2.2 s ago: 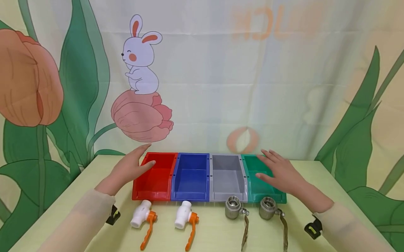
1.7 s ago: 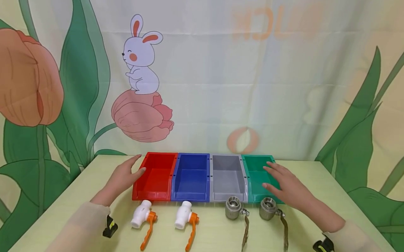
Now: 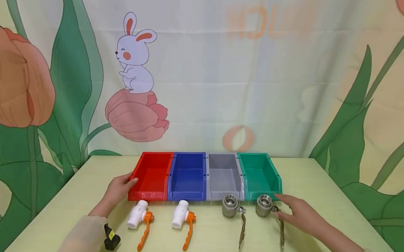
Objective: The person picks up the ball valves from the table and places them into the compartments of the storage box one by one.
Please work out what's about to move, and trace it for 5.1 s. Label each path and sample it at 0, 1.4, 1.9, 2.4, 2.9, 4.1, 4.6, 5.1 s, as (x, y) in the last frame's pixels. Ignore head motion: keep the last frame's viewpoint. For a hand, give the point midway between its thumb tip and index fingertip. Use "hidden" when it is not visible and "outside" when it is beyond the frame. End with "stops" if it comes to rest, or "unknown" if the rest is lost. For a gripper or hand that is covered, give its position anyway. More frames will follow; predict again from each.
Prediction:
steel ball valve with brown handle: (266, 206) (266, 206) (266, 206) (266, 206) (266, 205) (269, 190) (267, 177) (265, 162)
right hand: (261, 196) (257, 200) (259, 203) (258, 203) (259, 202) (263, 191) (261, 178) (259, 164)

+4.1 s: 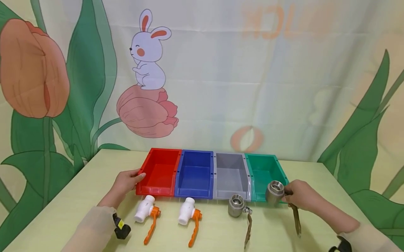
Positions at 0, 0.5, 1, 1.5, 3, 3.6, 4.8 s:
steel ball valve with brown handle: (276, 193) (276, 179) (274, 164) (272, 153) (260, 162) (257, 164) (256, 168)
right hand: (270, 193) (269, 180) (267, 166) (264, 155) (252, 162) (250, 164) (249, 166)

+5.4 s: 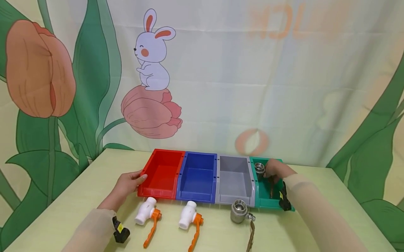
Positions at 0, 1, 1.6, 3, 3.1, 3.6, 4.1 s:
right hand: (254, 171) (258, 153) (255, 161) (236, 204) (235, 205) stops

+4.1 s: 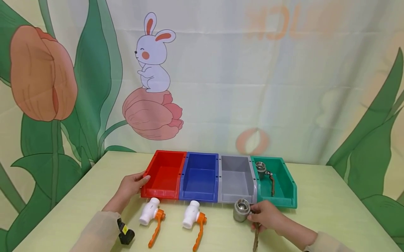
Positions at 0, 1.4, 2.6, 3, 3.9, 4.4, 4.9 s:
steel ball valve with brown handle: (244, 211) (249, 186) (243, 150) (238, 147) (235, 158) (230, 163) (230, 165)
right hand: (237, 207) (243, 183) (237, 150) (233, 149) (230, 158) (226, 159) (225, 163)

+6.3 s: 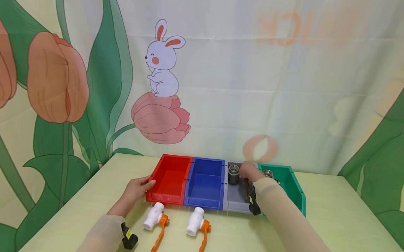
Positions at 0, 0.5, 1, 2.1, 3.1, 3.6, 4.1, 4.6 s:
right hand: (233, 172) (233, 171) (232, 172) (235, 154) (214, 184) (206, 209) (201, 213) (198, 218)

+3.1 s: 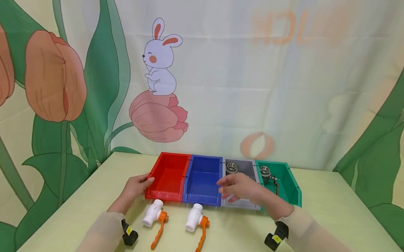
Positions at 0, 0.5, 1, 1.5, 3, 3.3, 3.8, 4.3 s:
white plastic valve with orange handle: (196, 218) (196, 218) (196, 218) (196, 219) (198, 199) (200, 183) (200, 160) (201, 154)
right hand: (212, 181) (205, 206) (199, 210) (196, 214) (197, 196) (198, 179) (199, 159) (201, 155)

